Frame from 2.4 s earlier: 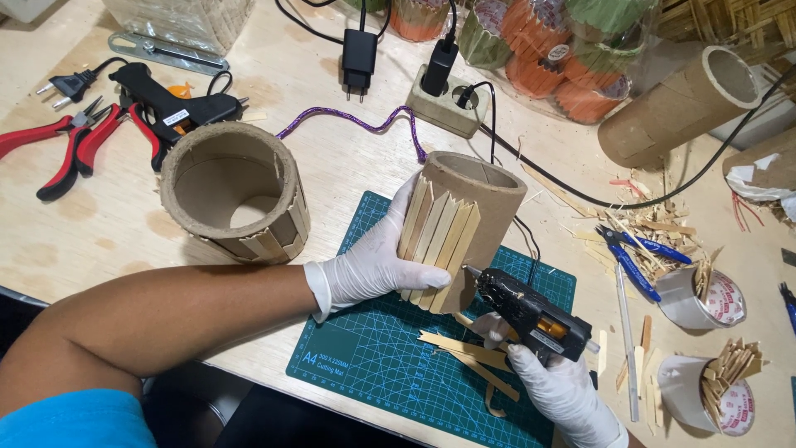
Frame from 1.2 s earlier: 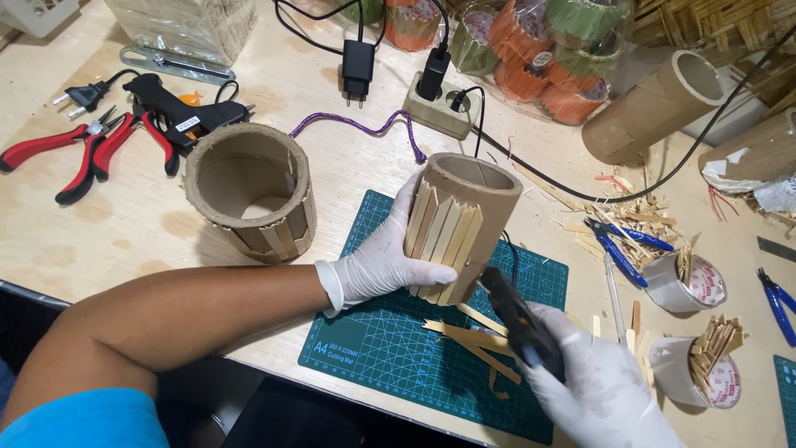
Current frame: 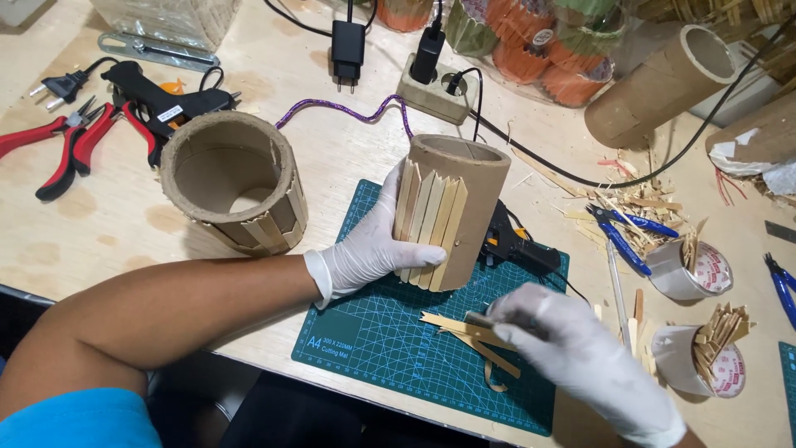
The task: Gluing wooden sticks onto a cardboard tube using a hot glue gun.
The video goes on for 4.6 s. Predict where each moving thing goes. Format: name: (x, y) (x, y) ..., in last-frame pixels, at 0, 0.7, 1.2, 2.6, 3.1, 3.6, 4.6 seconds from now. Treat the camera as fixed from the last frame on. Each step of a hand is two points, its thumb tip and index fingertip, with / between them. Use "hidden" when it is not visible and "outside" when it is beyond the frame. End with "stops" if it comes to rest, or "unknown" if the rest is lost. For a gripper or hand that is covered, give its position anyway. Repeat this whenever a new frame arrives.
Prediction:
notched wooden stick: (485, 322) (480, 237) (471, 243) (464, 241) stops
right hand: (497, 328)/(491, 322) (487, 243)/(512, 179) (476, 242)/(496, 182) (470, 238)/(497, 183) (469, 239)/(498, 181) (460, 263)/(485, 216) (453, 267)/(471, 224)

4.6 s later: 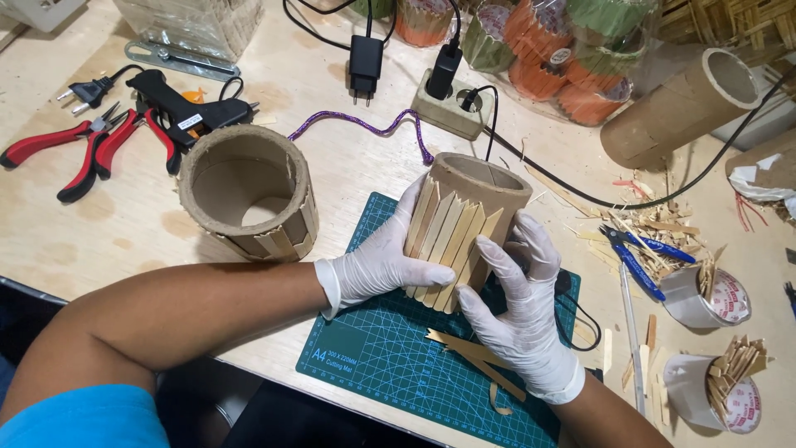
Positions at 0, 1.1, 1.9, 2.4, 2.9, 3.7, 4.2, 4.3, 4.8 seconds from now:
cardboard tube partly covered with sticks: (463, 233) (464, 231) (463, 231) (463, 231) (463, 231) (486, 238) (476, 240) (469, 240) (460, 239)
notched wooden stick: (474, 260) (474, 260) (473, 258) (473, 258) (472, 258) (515, 261) (501, 267) (491, 270) (467, 269)
left hand: (451, 274)/(433, 170) (451, 273)/(434, 170) (450, 271)/(431, 170) (450, 272)/(432, 171) (451, 271)/(431, 170) (447, 266)/(436, 177) (448, 271)/(432, 175) (446, 270)/(426, 168) (455, 290)/(425, 164)
right hand: (462, 287)/(482, 246) (460, 287)/(482, 245) (457, 291)/(482, 243) (456, 293)/(484, 244) (454, 292)/(483, 244) (565, 264)/(535, 216) (542, 281)/(526, 238) (517, 290)/(517, 243) (469, 299)/(494, 251)

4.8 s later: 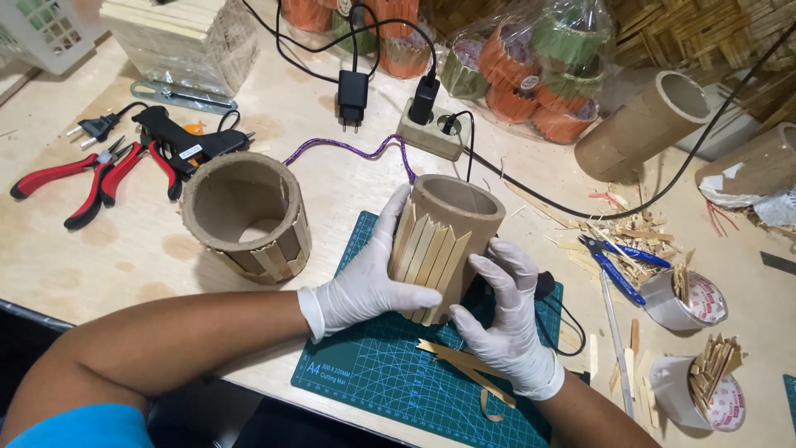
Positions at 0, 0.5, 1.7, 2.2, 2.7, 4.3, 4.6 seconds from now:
black hot glue gun: hidden hidden (520, 259) (537, 295) (522, 318) (537, 331) (519, 318)
notched wooden stick: (450, 277) (448, 273) (444, 270) (442, 259) (444, 267) stops
left hand: (438, 296)/(407, 183) (444, 303)/(410, 184) (435, 293)/(414, 187) (433, 279)/(414, 186) (432, 289)/(413, 187) (436, 295)/(415, 185) (433, 288)/(411, 187)
right hand: (454, 307)/(475, 261) (459, 301)/(477, 251) (527, 289)/(519, 259) (527, 322)/(534, 295) (495, 341)/(509, 313) (524, 320)/(515, 305) (493, 343)/(511, 307)

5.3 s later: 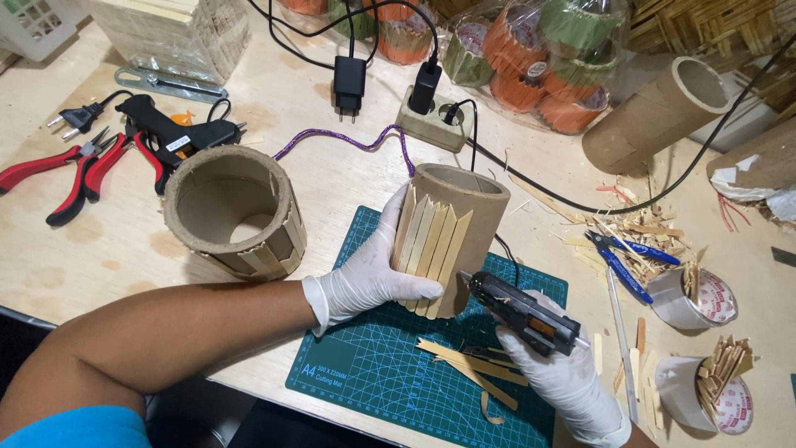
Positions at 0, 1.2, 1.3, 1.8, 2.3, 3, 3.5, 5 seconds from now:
black hot glue gun: (525, 312) (523, 312) (523, 312) (525, 312) (524, 313) (521, 312) (517, 318) (522, 252)
right hand: (500, 330)/(513, 298) (500, 333)/(505, 306) (504, 330)/(506, 305) (537, 310)/(520, 298) (500, 329)/(508, 301) (498, 327)/(505, 301) (517, 321)/(513, 313) (533, 280)/(546, 243)

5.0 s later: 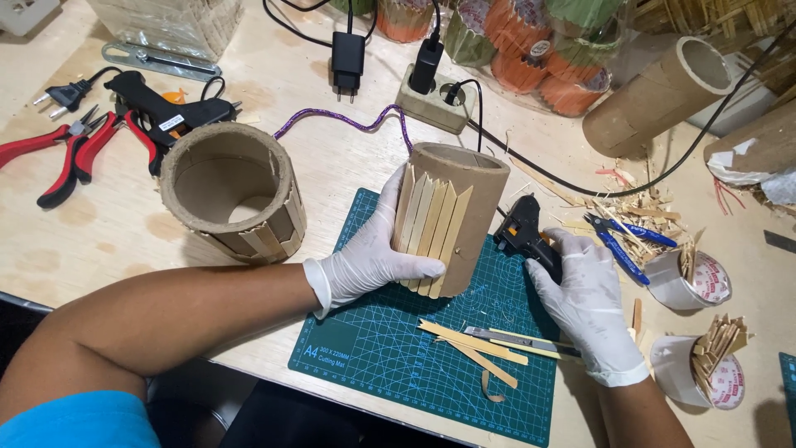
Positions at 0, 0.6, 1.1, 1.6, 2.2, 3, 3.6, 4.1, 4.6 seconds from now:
black hot glue gun: (527, 236) (529, 203) stops
notched wooden stick: hidden (463, 340) (485, 329) (508, 238) (460, 246) (462, 247) (462, 245) (460, 240) (460, 239)
left hand: (448, 281)/(415, 166) (442, 269)/(411, 161) (440, 268)/(408, 162) (441, 268)/(411, 159) (434, 258)/(407, 160) (439, 258)/(414, 159) (439, 264)/(417, 159) (436, 257)/(412, 161) (440, 263)/(414, 162)
right hand: (534, 266)/(547, 228) (471, 353)/(468, 328) (479, 350)/(486, 329) (501, 262)/(556, 170) (456, 268)/(490, 197) (462, 259)/(487, 194) (465, 256)/(486, 190) (453, 266)/(480, 209) (452, 264)/(477, 206)

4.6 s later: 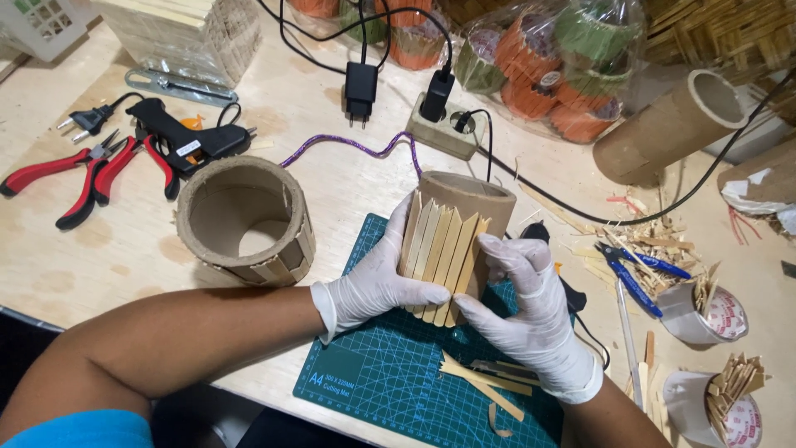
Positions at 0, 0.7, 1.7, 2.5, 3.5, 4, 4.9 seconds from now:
left hand: (447, 298)/(423, 192) (445, 294)/(423, 190) (446, 294)/(422, 189) (450, 312)/(426, 197) (451, 309)/(426, 197) (450, 311)/(430, 191) (456, 337)/(435, 200)
right hand: (459, 296)/(486, 240) (457, 300)/(486, 244) (456, 300)/(487, 246) (455, 301)/(484, 242) (452, 302)/(480, 243) (507, 275)/(514, 210) (480, 267)/(528, 208)

